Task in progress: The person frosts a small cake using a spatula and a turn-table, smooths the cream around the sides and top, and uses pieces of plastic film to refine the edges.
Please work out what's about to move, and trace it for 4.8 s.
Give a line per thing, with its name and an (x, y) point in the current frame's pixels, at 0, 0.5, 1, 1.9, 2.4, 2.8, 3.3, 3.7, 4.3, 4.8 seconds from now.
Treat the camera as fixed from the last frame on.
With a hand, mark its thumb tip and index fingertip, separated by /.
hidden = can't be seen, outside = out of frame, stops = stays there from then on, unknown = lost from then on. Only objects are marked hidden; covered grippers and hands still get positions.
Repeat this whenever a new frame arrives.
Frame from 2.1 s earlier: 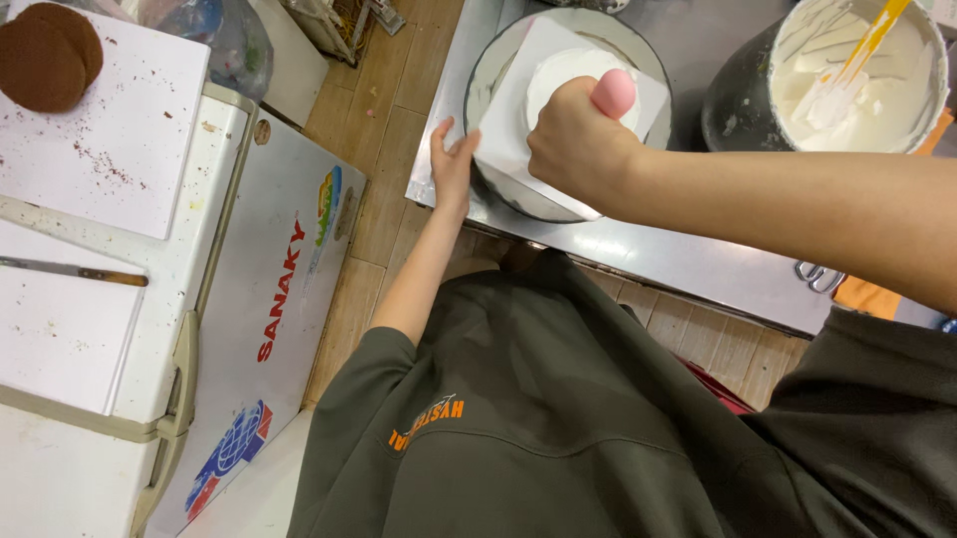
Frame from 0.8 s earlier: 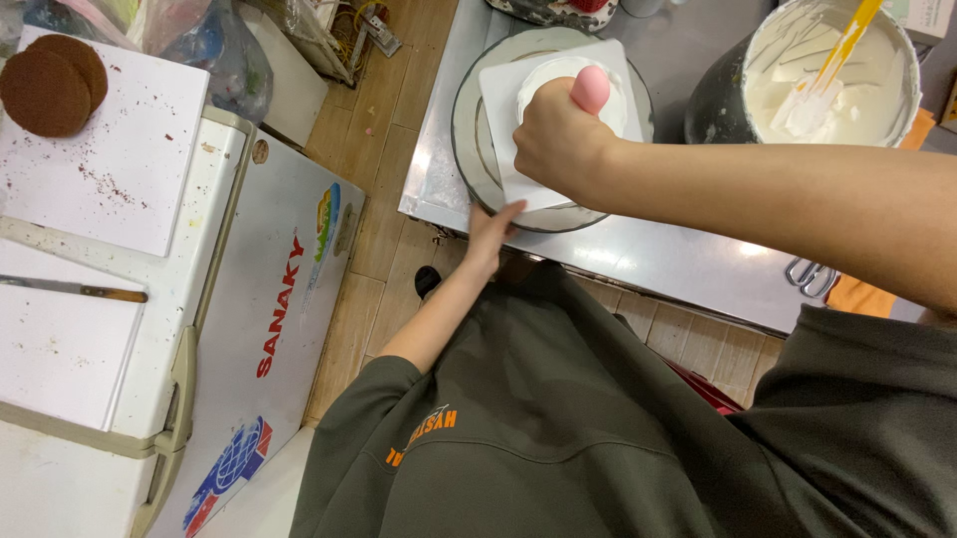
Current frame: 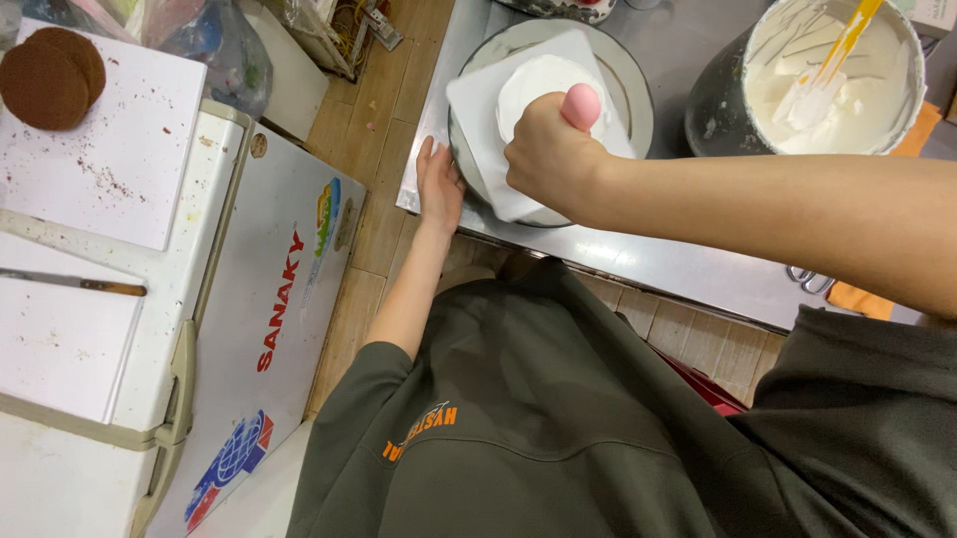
white frosted cake on square board: (541, 99) (547, 100) (558, 112) (558, 112) (543, 107) (551, 104) (562, 110) (564, 129) (552, 144) (533, 142)
round chipped cake turntable: (550, 123) (545, 125) (548, 130) (548, 130) (547, 135) (546, 134) (541, 139) (537, 138) (538, 134) (543, 132)
pink-handled icing spatula: (571, 127) (633, 127) (836, 142) (771, 273) (660, 180) (627, 131) (603, 176) (644, 134) (596, 190) (624, 170)
left hand: (440, 154)/(435, 138) (427, 158)/(444, 140) (468, 161)/(468, 153) (478, 153)/(473, 142) (448, 110)/(458, 127) (488, 183)/(469, 178) (428, 150)/(423, 144) (430, 169)/(444, 166) (430, 177)/(456, 184) (422, 186)/(455, 189)
right hand: (594, 161)/(587, 168) (630, 158)/(632, 147) (808, 206)/(828, 167) (748, 303)/(742, 286) (666, 241)/(672, 206) (642, 187)/(633, 155) (639, 217)/(628, 192) (662, 184)/(657, 156) (631, 227)/(619, 205) (658, 214)/(646, 185)

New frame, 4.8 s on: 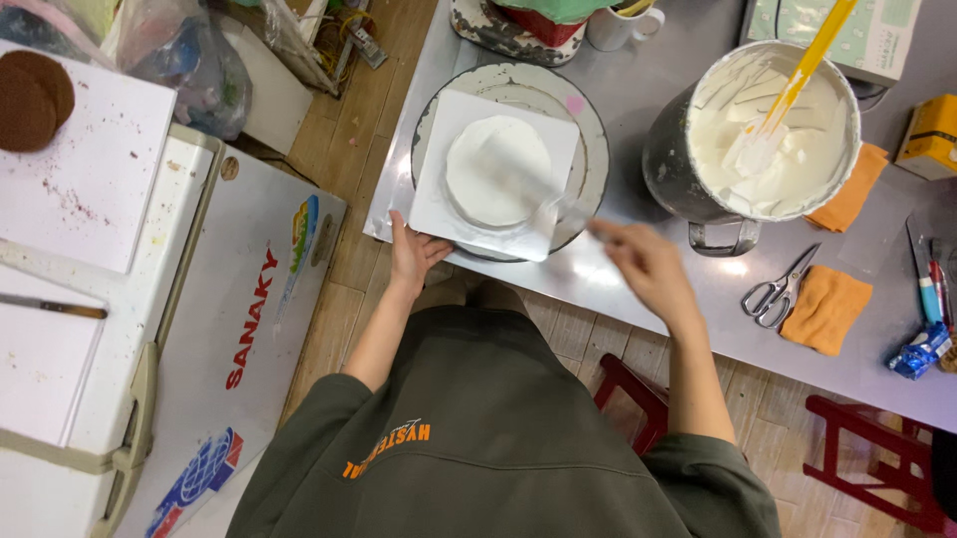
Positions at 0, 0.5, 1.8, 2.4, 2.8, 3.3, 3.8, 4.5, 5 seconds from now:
white frosted cake on square board: (498, 172) (508, 155) stops
pink-handled icing spatula: (565, 209) (761, 301) (626, 207) stops
clear plastic film sheets: hidden hidden hidden (913, 217) (911, 203) outside (627, 236) (402, 207) (554, 279)
left hand: (391, 213)/(428, 214) (469, 232)/(477, 229) (492, 271)/(502, 274) (649, 288)/(655, 283) (664, 286)/(668, 286) (648, 284)/(654, 283) (566, 289)/(578, 280) (382, 265)/(395, 263) (512, 292)/(511, 261)
right hand: (606, 248)/(594, 221) (741, 347)/(756, 319) (597, 254)/(638, 228) (892, 213)/outside (864, 209)/(896, 232) outside (669, 268)/(627, 258) (542, 290)/(522, 290) (555, 291)/(534, 297)

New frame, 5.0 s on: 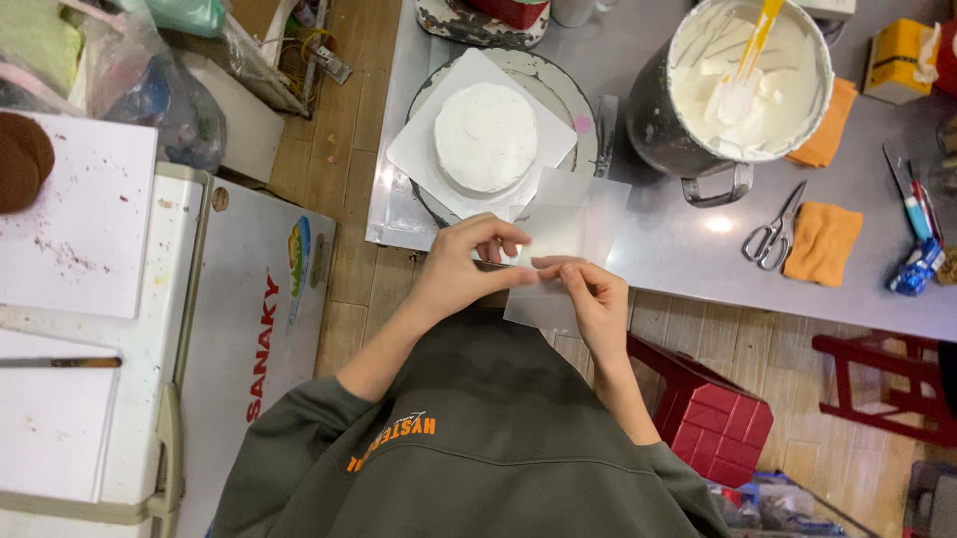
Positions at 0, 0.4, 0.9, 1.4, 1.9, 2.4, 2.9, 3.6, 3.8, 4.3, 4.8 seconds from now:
white frosted cake on square board: (484, 139) (484, 139) (484, 139) (484, 139) (484, 139) (484, 139) (484, 139) (501, 134) (507, 127) (501, 132) (523, 162)
clear plastic film sheets: (565, 251) (553, 243) (505, 255) (488, 253) (662, 278) (696, 301) (672, 223) (674, 186) (645, 218) (599, 209) (620, 235)
left hand: (527, 269)/(521, 239) (449, 215)/(449, 211) (186, 286)/(129, 286) (434, 263)/(422, 263) (425, 216)/(430, 243) (487, 253)/(458, 231) (489, 267)/(472, 245) (440, 196)/(422, 191) (402, 169)/(401, 167) (422, 211)/(437, 218) (378, 208)/(426, 201)
right hand: (567, 264)/(546, 274) (554, 260)/(542, 272) (526, 252)/(523, 282) (496, 275)/(497, 290) (686, 282)/(665, 298) (711, 279)/(707, 274) (655, 250)/(653, 154) (690, 190)/(681, 195) (649, 211)/(648, 199) (600, 165)/(600, 173) (613, 200)/(613, 205)

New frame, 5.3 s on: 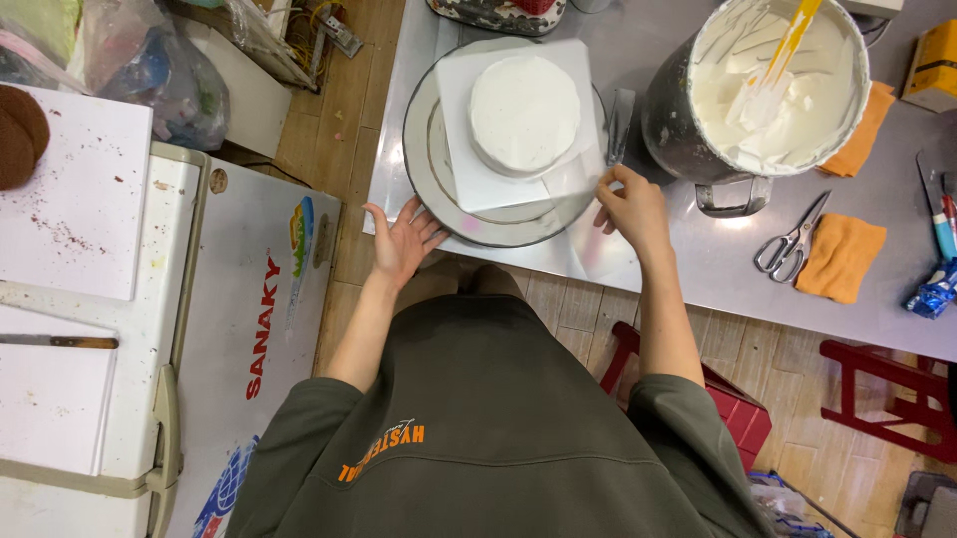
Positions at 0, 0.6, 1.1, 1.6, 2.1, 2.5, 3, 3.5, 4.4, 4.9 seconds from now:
white frosted cake on square board: (523, 115) (486, 120) (482, 121) (496, 111) (524, 114) (522, 139) (494, 145) (493, 113) (502, 149) (489, 114)
clear plastic film sheets: (595, 217) (631, 171) (537, 183) (564, 163) (601, 162) (605, 171) (583, 166) (579, 142) (609, 167) (588, 143)
left hand: (363, 205)/(423, 193) (426, 199)/(423, 201) (444, 214)/(445, 208) (400, 174)/(401, 161) (403, 185)/(416, 182) (369, 175)/(429, 188) (366, 188)/(417, 186) (353, 191)/(414, 182) (345, 182)/(395, 176) (323, 197)/(378, 169)
right hand: (598, 188)/(597, 193) (620, 215)/(636, 180) (537, 193)/(519, 185) (574, 165)/(577, 162) (601, 160)/(609, 159) (598, 173)/(598, 171) (578, 171)/(574, 163) (587, 141)/(588, 137) (609, 164)/(602, 158) (583, 141)/(584, 137)

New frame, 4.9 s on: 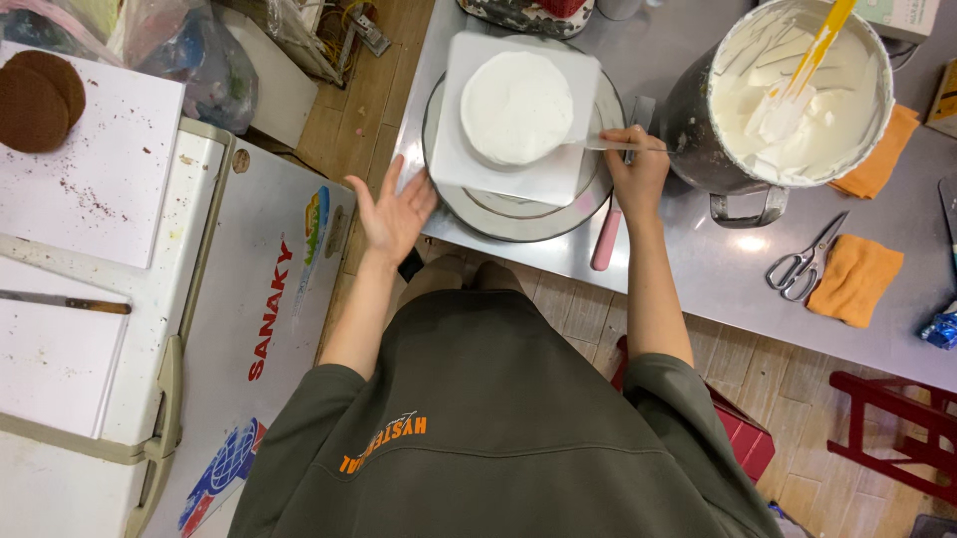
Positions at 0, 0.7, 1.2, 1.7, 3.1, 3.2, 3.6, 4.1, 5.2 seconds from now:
white frosted cake on square board: (516, 109) (544, 136) (507, 141) (535, 112) (585, 80) (602, 94) (594, 124) (543, 127) (522, 129)
clear plastic film sheets: (610, 145) (641, 169) (614, 157) (630, 147) (632, 140) (662, 140) (705, 221) (682, 187) (590, 174)
left hand: (348, 177)/(402, 156) (384, 154)/(434, 163) (360, 188)/(440, 166) (370, 177)/(439, 164) (414, 144)/(456, 145) (460, 149)/(442, 121) (510, 173)/(515, 132) (456, 183)/(463, 146) (410, 199)/(476, 217)
right hand: (605, 142)/(607, 138) (628, 163)/(632, 158) (611, 155)/(610, 147) (624, 147)/(627, 142) (629, 149)/(636, 144) (643, 201)/(654, 202) (659, 246)/(661, 239) (637, 232)/(644, 222) (558, 210)/(568, 194)

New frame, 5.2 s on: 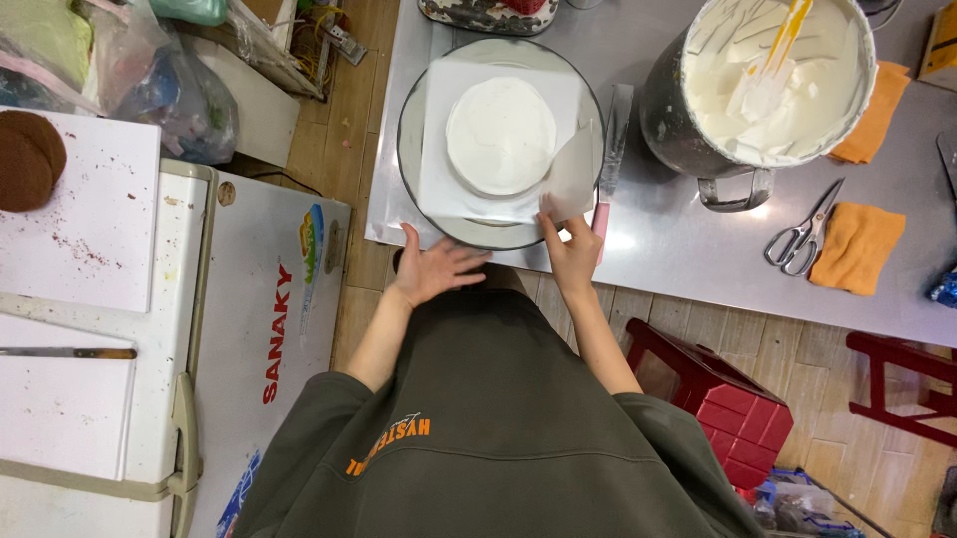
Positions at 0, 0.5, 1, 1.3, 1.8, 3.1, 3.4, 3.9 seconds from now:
clear plastic film sheets: (571, 176) (564, 177) (819, 225) (916, 146) (861, 132) (923, 191) (925, 169) (858, 131)
left hand: (396, 218)/(465, 228) (386, 213)/(461, 211) (454, 208)/(440, 197) (481, 217)/(483, 211) (478, 220)/(477, 211) stops
right hand: (543, 215)/(551, 199) (537, 220)/(544, 209) (750, 209)/(758, 209) (877, 160)/(896, 139) (824, 173)/(826, 175) (880, 191)/(878, 194) (856, 176)/(892, 160) (819, 181)/(817, 181)

